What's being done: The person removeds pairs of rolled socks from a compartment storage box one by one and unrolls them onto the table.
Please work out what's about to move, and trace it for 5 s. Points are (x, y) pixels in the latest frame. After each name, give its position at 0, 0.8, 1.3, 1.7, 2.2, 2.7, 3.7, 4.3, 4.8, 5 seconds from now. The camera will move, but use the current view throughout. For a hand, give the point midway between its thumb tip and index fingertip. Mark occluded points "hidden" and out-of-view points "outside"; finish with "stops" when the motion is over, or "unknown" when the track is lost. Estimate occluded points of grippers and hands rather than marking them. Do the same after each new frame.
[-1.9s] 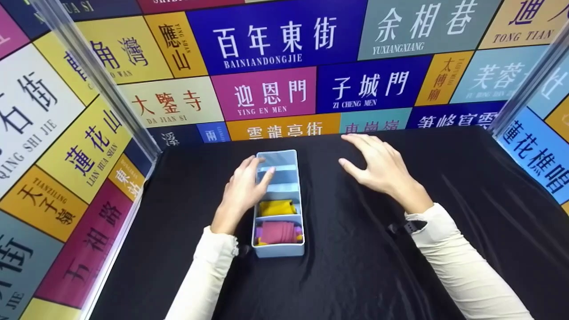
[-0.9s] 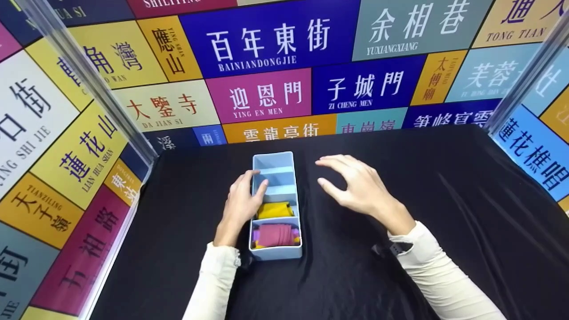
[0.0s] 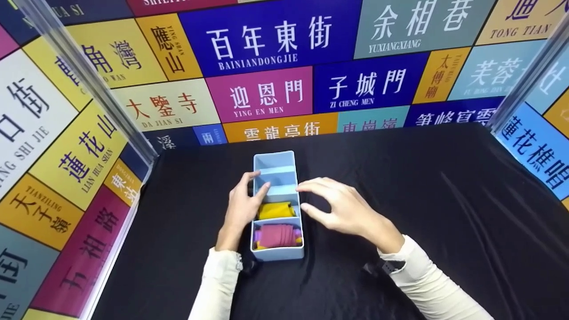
right hand: (305, 194) (297, 221) (288, 231) stops

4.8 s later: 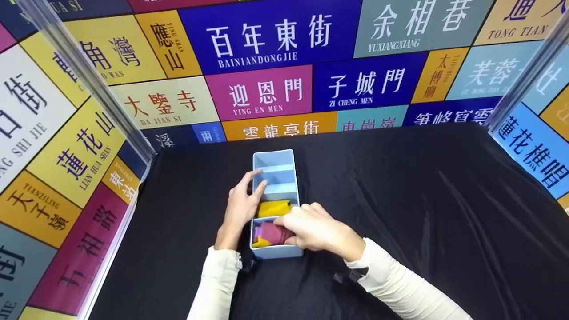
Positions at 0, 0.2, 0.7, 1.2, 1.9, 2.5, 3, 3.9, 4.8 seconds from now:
pink sock with purple cuff and yellow toe: (272, 234) (272, 233) (277, 227) (284, 221) (303, 216) (326, 210) (333, 210) (334, 206) (336, 202)
left hand: (270, 172) (270, 172) (270, 172) (270, 172) (270, 172) (270, 172) (269, 174) (293, 175) (347, 217)
right hand: (289, 232) (287, 230) (291, 223) (294, 219) (312, 211) (334, 207) (341, 206) (344, 201) (344, 200)

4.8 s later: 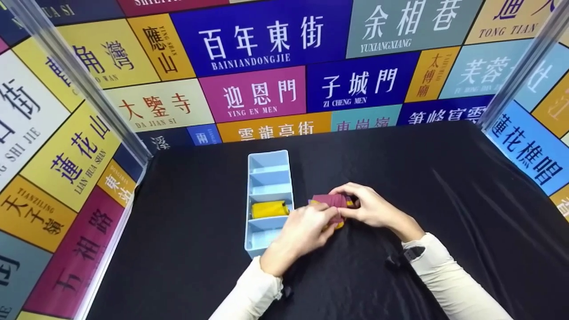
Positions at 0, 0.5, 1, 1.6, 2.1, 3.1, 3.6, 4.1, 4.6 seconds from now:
pink sock with purple cuff and yellow toe: (330, 202) (329, 202) (327, 200) (326, 198) (325, 196) (322, 185) (322, 184) (319, 183) (314, 182)
pink sock with purple cuff and yellow toe: hidden hidden hidden hidden (335, 215) (328, 205) stops
left hand: (341, 217) (340, 220) (335, 219) (337, 221) (337, 226) stops
right hand: (338, 200) (338, 199) (339, 195) (338, 194) (336, 187) (334, 183) (333, 183) (334, 177) (332, 175)

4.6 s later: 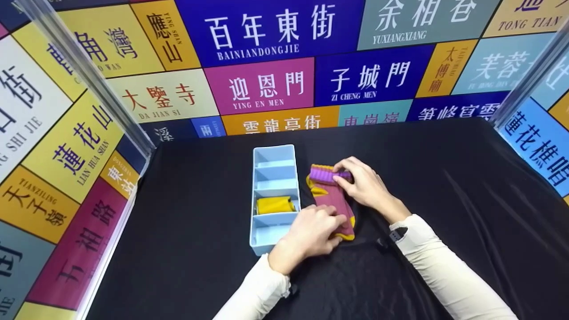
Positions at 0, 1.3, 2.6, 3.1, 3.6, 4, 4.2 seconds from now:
left hand: (346, 226) (346, 226) (346, 227) (347, 228) (350, 232) stops
right hand: (340, 171) (341, 163) (350, 159) (345, 154) (352, 157) stops

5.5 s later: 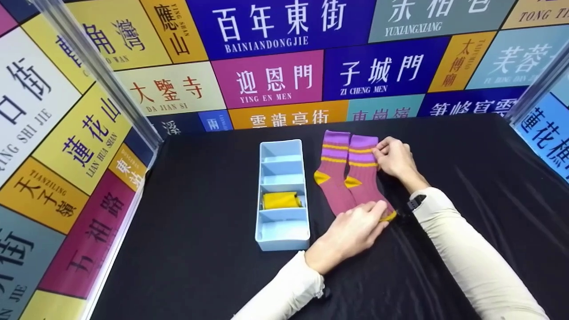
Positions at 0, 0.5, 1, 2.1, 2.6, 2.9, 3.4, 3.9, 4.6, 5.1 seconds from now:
left hand: (389, 215) (398, 219) (397, 228) (339, 195) (298, 176) (285, 170) (277, 172) stops
right hand: (380, 147) (378, 148) (380, 150) (351, 149) (335, 153) (324, 160) (307, 175) (294, 193) (287, 195) (289, 198)

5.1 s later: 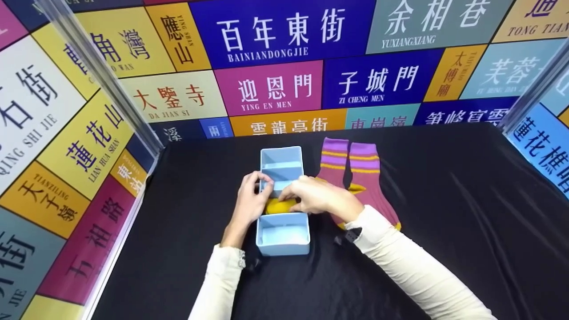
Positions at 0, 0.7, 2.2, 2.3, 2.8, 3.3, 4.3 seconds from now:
rolled yellow socks: (280, 205) (281, 206) (289, 195) (290, 195) (300, 190) (326, 186) (367, 184)
right hand: (289, 203) (291, 207) (295, 193) (295, 192) (305, 187) (330, 184) (370, 181)

